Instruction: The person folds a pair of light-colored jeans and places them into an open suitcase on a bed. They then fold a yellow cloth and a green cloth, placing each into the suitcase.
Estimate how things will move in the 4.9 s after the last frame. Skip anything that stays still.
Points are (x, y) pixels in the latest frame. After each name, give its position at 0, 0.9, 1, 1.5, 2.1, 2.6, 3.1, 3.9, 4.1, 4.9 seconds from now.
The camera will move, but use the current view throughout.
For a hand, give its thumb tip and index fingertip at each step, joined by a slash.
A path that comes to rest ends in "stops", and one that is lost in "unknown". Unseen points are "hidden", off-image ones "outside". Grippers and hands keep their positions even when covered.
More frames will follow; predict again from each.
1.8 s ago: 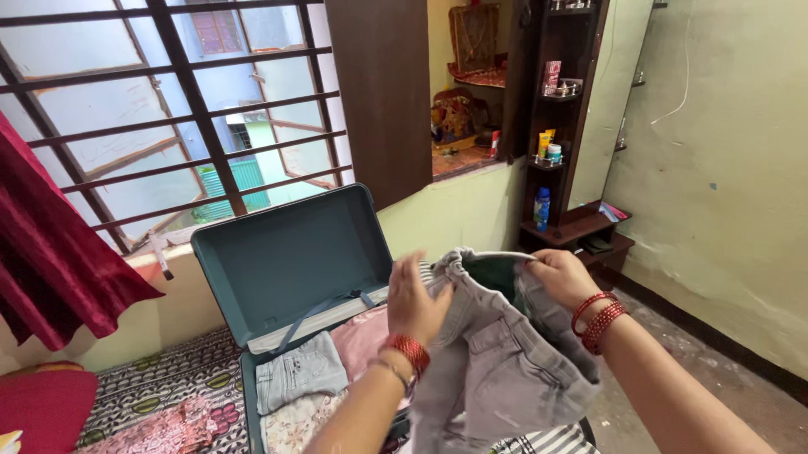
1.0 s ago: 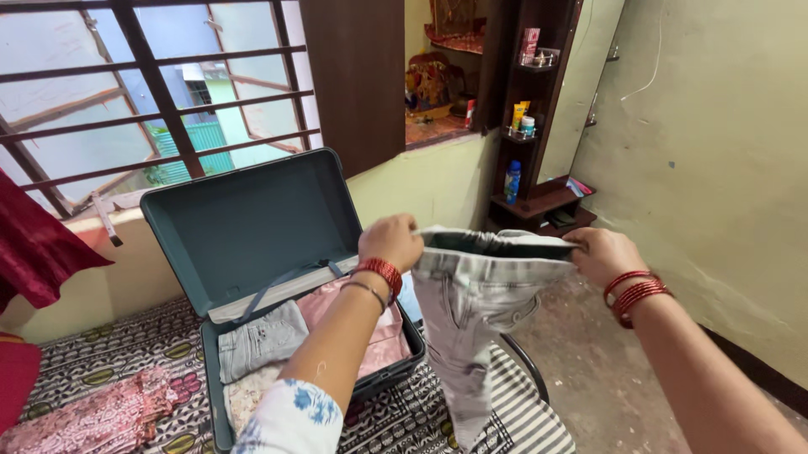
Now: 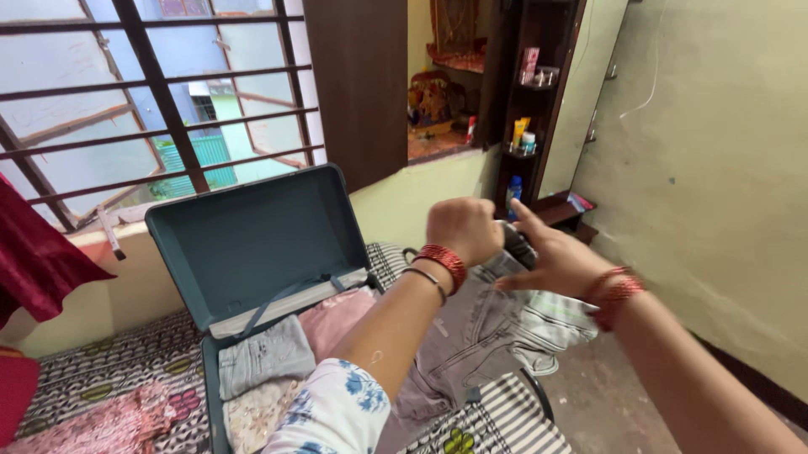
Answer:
light grey cargo jeans: (486, 334) (498, 321) (511, 328) (554, 361) (507, 432) (427, 442) (430, 442) (436, 440) (438, 444) (451, 448)
left hand: (494, 222)/(485, 223) (452, 382)/(424, 354) (462, 395)/(441, 382) (500, 426)/(480, 411) (413, 433)/(402, 413) outside/(409, 443) outside outside outside/(472, 444) outside
right hand: (509, 282)/(522, 201) (508, 263)/(484, 233) (522, 255)/(502, 225) (584, 275)/(562, 242) (601, 361)/(596, 355) (502, 445)/(508, 435) outside (533, 441)/outside (541, 440)/(548, 451) (570, 441)/(593, 450)

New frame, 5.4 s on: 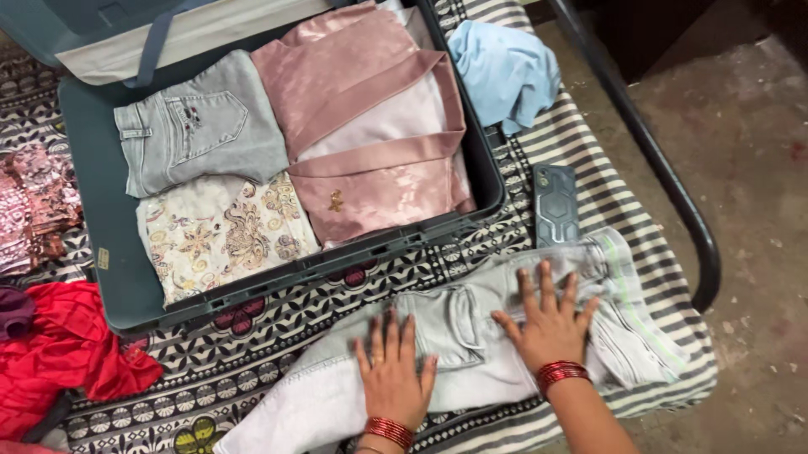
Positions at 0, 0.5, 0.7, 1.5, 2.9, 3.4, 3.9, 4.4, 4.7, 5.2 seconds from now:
light grey cargo jeans: (461, 338) (461, 328) (459, 329) (442, 358) (413, 386) (435, 366) (434, 364) (412, 366) (415, 362) (404, 369)
left hand: (431, 357)/(407, 318) (427, 357)/(403, 315) (428, 359)/(403, 317) (416, 379)/(392, 339) outside/(279, 447) (301, 434)/(330, 427) (345, 432)/(349, 417) (221, 438)/(214, 422) (190, 411)/(210, 405) (157, 399)/(157, 397)
right hand: (494, 313)/(524, 266) (495, 304)/(522, 265) (495, 305)/(520, 267) (480, 321)/(507, 285) (409, 355)/(433, 324) (413, 352)/(439, 323) stops

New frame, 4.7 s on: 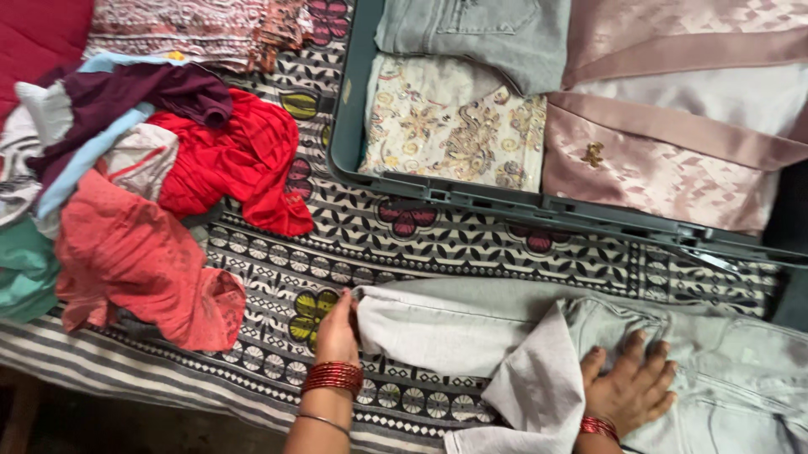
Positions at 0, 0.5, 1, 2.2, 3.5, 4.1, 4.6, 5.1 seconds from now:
light grey cargo jeans: (612, 363) (606, 365) (603, 363) (589, 357) (594, 371) (584, 355) (579, 354) (588, 353)
left hand: (349, 285)/(362, 290) (330, 258)/(328, 257) (370, 343)/(362, 326) (362, 257)/(336, 248) outside/(517, 424) (352, 290)/(324, 262) (356, 289)/(337, 300) (350, 268)/(336, 259)

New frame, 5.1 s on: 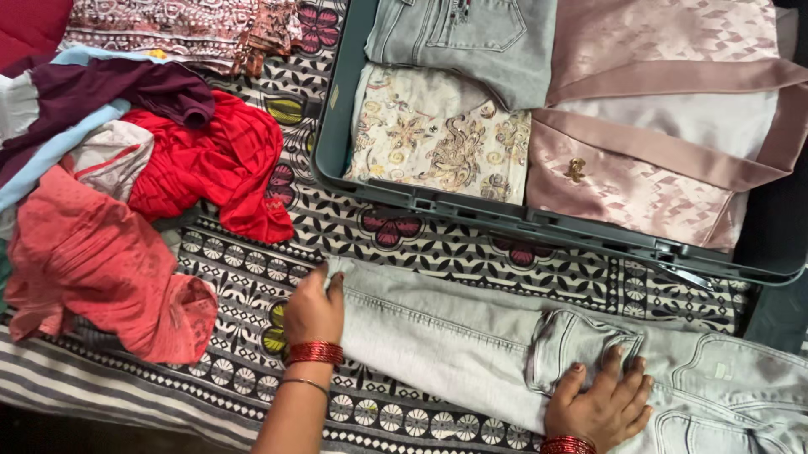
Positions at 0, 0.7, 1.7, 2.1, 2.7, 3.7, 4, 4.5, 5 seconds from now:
light grey cargo jeans: (574, 359) (577, 371) (577, 370) (581, 368) (573, 362) (579, 369) (584, 379) (584, 366) (568, 339)
left hand: (339, 273)/(325, 264) (509, 376)/(503, 317) (497, 368)/(493, 311) (497, 364)/(495, 312) (498, 363)/(495, 308) (495, 372)/(492, 313) (501, 378)/(499, 317) (446, 301)/(438, 291) (363, 274)/(345, 248)
right hand: (578, 365)/(617, 348) (581, 361)/(621, 343) (719, 350)/(763, 351) (766, 358)/(798, 358) (763, 298)/(790, 308) (591, 342)/(624, 317) (568, 345)/(576, 303) (585, 334)/(578, 308) (492, 321)/(523, 289)

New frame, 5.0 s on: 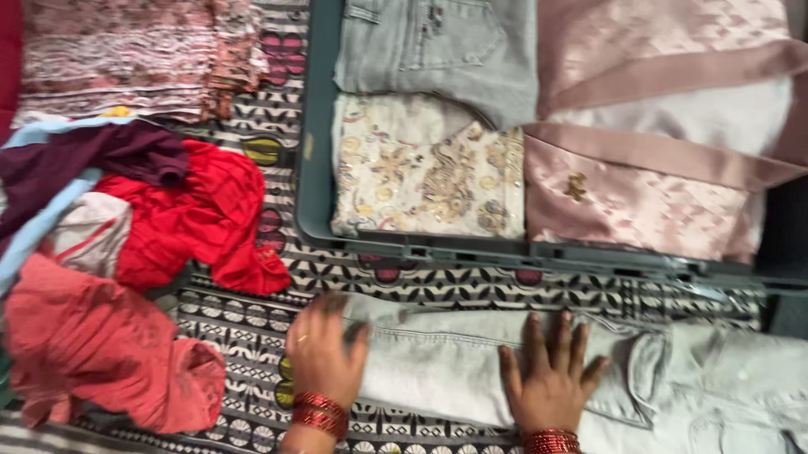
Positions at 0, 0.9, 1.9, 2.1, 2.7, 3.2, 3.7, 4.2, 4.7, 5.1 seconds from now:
light grey cargo jeans: (587, 376) (563, 356) (576, 361) (581, 363) (587, 367) (572, 368) (572, 366) (596, 383) (598, 401) (598, 392)
left hand: (366, 326)/(344, 301) (341, 316)/(319, 308) (344, 289)/(323, 294) (346, 290)/(319, 287) (477, 358)/(447, 305) (428, 350)/(397, 302) (420, 352)/(392, 304) (417, 356)/(394, 309) (418, 364)/(397, 316) (420, 363)/(399, 315)
right hand: (505, 354)/(534, 318) (499, 348)/(530, 315) (507, 346)/(531, 316) (507, 345)/(532, 316) (508, 346)/(530, 316) (511, 343)/(535, 315) (507, 340)/(529, 310) (512, 346)/(532, 316) (512, 381)/(548, 340) (573, 432)/(630, 411)

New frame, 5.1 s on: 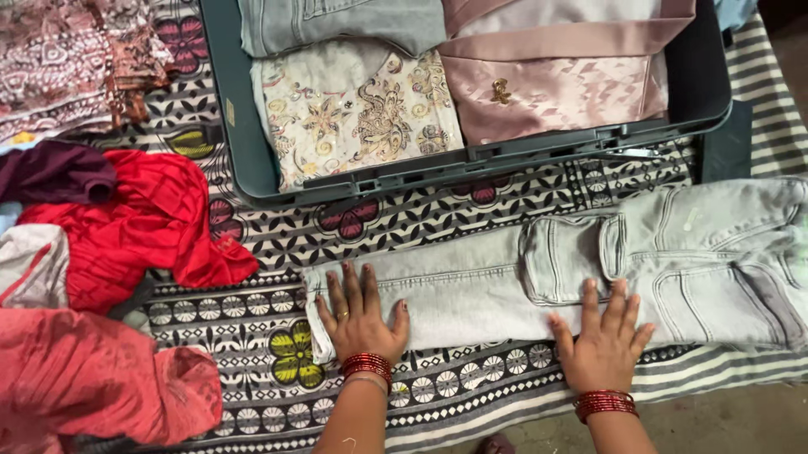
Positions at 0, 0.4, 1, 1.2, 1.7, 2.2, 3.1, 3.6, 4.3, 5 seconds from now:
light grey cargo jeans: (568, 271) (560, 262) (557, 266) (552, 264) (548, 266) (552, 260) (570, 262) (574, 264) (503, 277) (547, 301)
left hand: (399, 302)/(366, 264) (399, 302)/(364, 263) (400, 302)/(363, 264) (396, 300)/(355, 266) (338, 315)/(304, 308) (335, 322)/(316, 316) (318, 304)/(309, 301) (331, 307)/(317, 303) (249, 341)/(248, 328) (351, 381)/(331, 352)
right hand: (557, 316)/(602, 280) (500, 312)/(548, 276) (493, 312)/(544, 277) (495, 310)/(545, 276) (494, 312)/(544, 276) (496, 310)/(543, 277) (497, 314)/(545, 280) (508, 328)/(551, 285) (382, 339)/(411, 275) outside/(386, 379)

